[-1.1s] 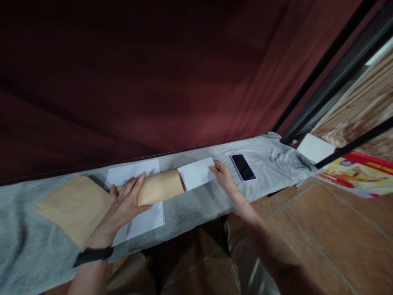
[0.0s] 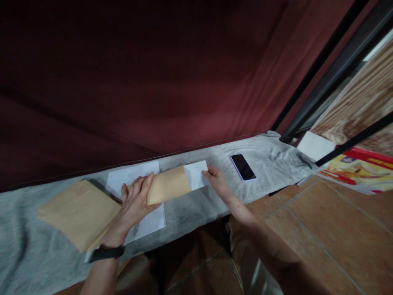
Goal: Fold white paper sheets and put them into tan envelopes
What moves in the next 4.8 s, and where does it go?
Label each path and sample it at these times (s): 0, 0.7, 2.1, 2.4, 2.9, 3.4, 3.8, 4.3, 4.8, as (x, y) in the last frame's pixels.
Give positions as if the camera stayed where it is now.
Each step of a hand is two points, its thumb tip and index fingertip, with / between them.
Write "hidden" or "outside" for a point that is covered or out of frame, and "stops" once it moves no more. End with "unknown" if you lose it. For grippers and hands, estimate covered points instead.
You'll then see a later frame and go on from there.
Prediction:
tan envelope: (165, 187) (177, 187) (183, 169) (177, 175) (190, 181) (189, 187) stops
left hand: (157, 200)/(151, 174) (168, 201)/(165, 174) (175, 181)/(166, 177) (187, 183)/(182, 179) (187, 189)/(181, 180) (192, 181)/(189, 170) (191, 185)/(192, 173) (197, 216)/(198, 197) (187, 212)/(195, 197)
right hand: (202, 171)/(204, 175) (194, 178)/(195, 185) (201, 177)/(202, 176) (199, 183)/(199, 179) (201, 187)/(202, 187) (200, 194)/(199, 193) (197, 198)/(193, 185) (203, 205)/(195, 195) (202, 204)/(193, 198)

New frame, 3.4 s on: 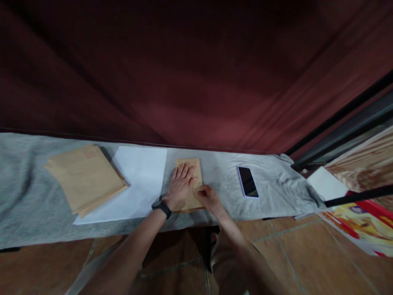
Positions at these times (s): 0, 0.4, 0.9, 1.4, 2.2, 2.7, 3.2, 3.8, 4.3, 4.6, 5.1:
tan envelope: (190, 184) (187, 185) (189, 183) (189, 184) (189, 182) (188, 182) (188, 179) (195, 173) (199, 171) (202, 175) (202, 182)
left hand: (194, 179)/(194, 168) (193, 182)/(197, 172) (191, 215)/(196, 197) (181, 208)/(193, 196) (174, 209)/(184, 191) (178, 201)/(178, 182) (191, 196)/(179, 172) (199, 193)/(197, 189) (200, 192)/(197, 185) (201, 195)/(197, 185) (198, 201)/(193, 194)
right hand: (199, 195)/(197, 194) (195, 197)/(194, 184) (199, 206)/(194, 194) (198, 206)/(191, 196) (192, 223)/(195, 202) (186, 212)/(193, 199) (192, 205)/(192, 192) (205, 187)/(199, 193) (211, 188)/(210, 192) (218, 191)/(215, 187) (198, 189)/(195, 180)

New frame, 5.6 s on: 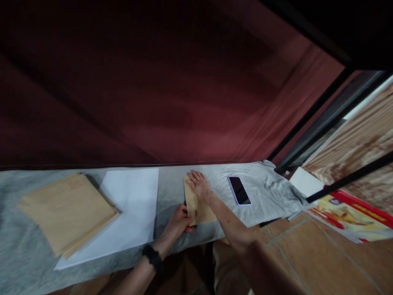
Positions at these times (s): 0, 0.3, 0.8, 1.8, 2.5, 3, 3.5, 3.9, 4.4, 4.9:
tan envelope: (199, 200) (197, 197) (210, 188) (220, 189) stops
white paper sheet: (128, 209) (128, 209) (128, 209) (128, 209) (124, 209) (127, 208) (126, 205) (168, 194) (183, 204) (184, 202)
left hand: (196, 219)/(190, 212) (195, 217)/(190, 211) (205, 213)/(199, 204) (142, 205)/(140, 195) (92, 223)/(103, 211) (98, 222)/(104, 213) (99, 219)/(103, 215) (135, 203)/(138, 193) (181, 209)/(182, 197) (189, 207)/(188, 195)
right hand: (189, 183)/(188, 175) (199, 209)/(196, 198) (221, 208)/(223, 210) (206, 215)/(205, 211) (147, 225)/(157, 210) (151, 212)/(156, 211) (159, 206)/(157, 209) (192, 201)/(193, 206) (208, 205)/(207, 209) (193, 199)/(190, 194)

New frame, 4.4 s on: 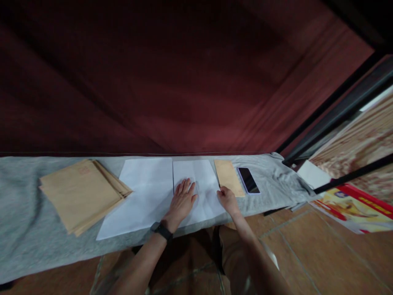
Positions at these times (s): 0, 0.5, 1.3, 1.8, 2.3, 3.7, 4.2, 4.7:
white paper sheet: (196, 190) (198, 188) (196, 188) (196, 188) (197, 188) (200, 179) stops
left hand: (194, 195)/(195, 184) (200, 193)/(199, 183) (207, 208)/(208, 194) (200, 204)/(198, 190) (193, 198)/(192, 186) (181, 184)/(179, 189) (177, 185)/(176, 187) (177, 183)/(175, 184)
right hand: (218, 192)/(218, 195) (206, 186)/(202, 181) (193, 168)/(191, 162) (203, 195)/(200, 185) (212, 223)/(208, 205) (217, 180)/(218, 187) (215, 180)/(216, 183) (215, 180)/(217, 180)

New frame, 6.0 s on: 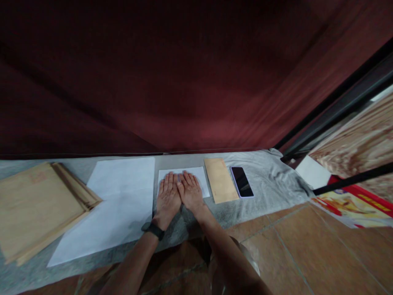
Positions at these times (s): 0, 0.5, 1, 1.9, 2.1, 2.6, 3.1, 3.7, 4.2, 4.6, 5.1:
white paper sheet: (183, 184) (183, 185) (183, 185) (183, 184) (183, 184) (181, 185) (181, 185) (186, 173) (181, 193) stops
left hand: (176, 190)/(176, 177) (176, 189)/(169, 177) (177, 191)/(175, 176) (172, 193)/(169, 180) (172, 192)/(168, 180) (168, 190)/(164, 180) (169, 189)/(168, 184) (161, 174)/(162, 170) unknown
right hand: (179, 184)/(180, 175) (191, 185)/(196, 173) (184, 186)/(185, 174) (178, 184)/(179, 173) (180, 183)/(183, 173) (189, 182)/(196, 172) (189, 182)/(196, 172) (196, 173)/(193, 169) (188, 184)/(190, 171) (174, 198)/(172, 185) (187, 192)/(188, 179)

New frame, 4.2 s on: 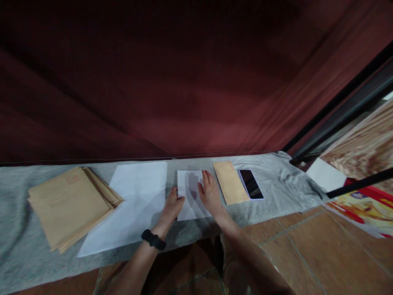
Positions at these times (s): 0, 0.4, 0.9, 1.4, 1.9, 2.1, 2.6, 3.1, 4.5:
right hand: (199, 186)/(200, 173) (186, 199)/(184, 186) (198, 193)/(198, 181) (203, 194)/(205, 182) (203, 192)/(205, 181) (203, 192)/(206, 181) (190, 196)/(185, 189) (192, 185)/(190, 177) (200, 215)/(196, 204)

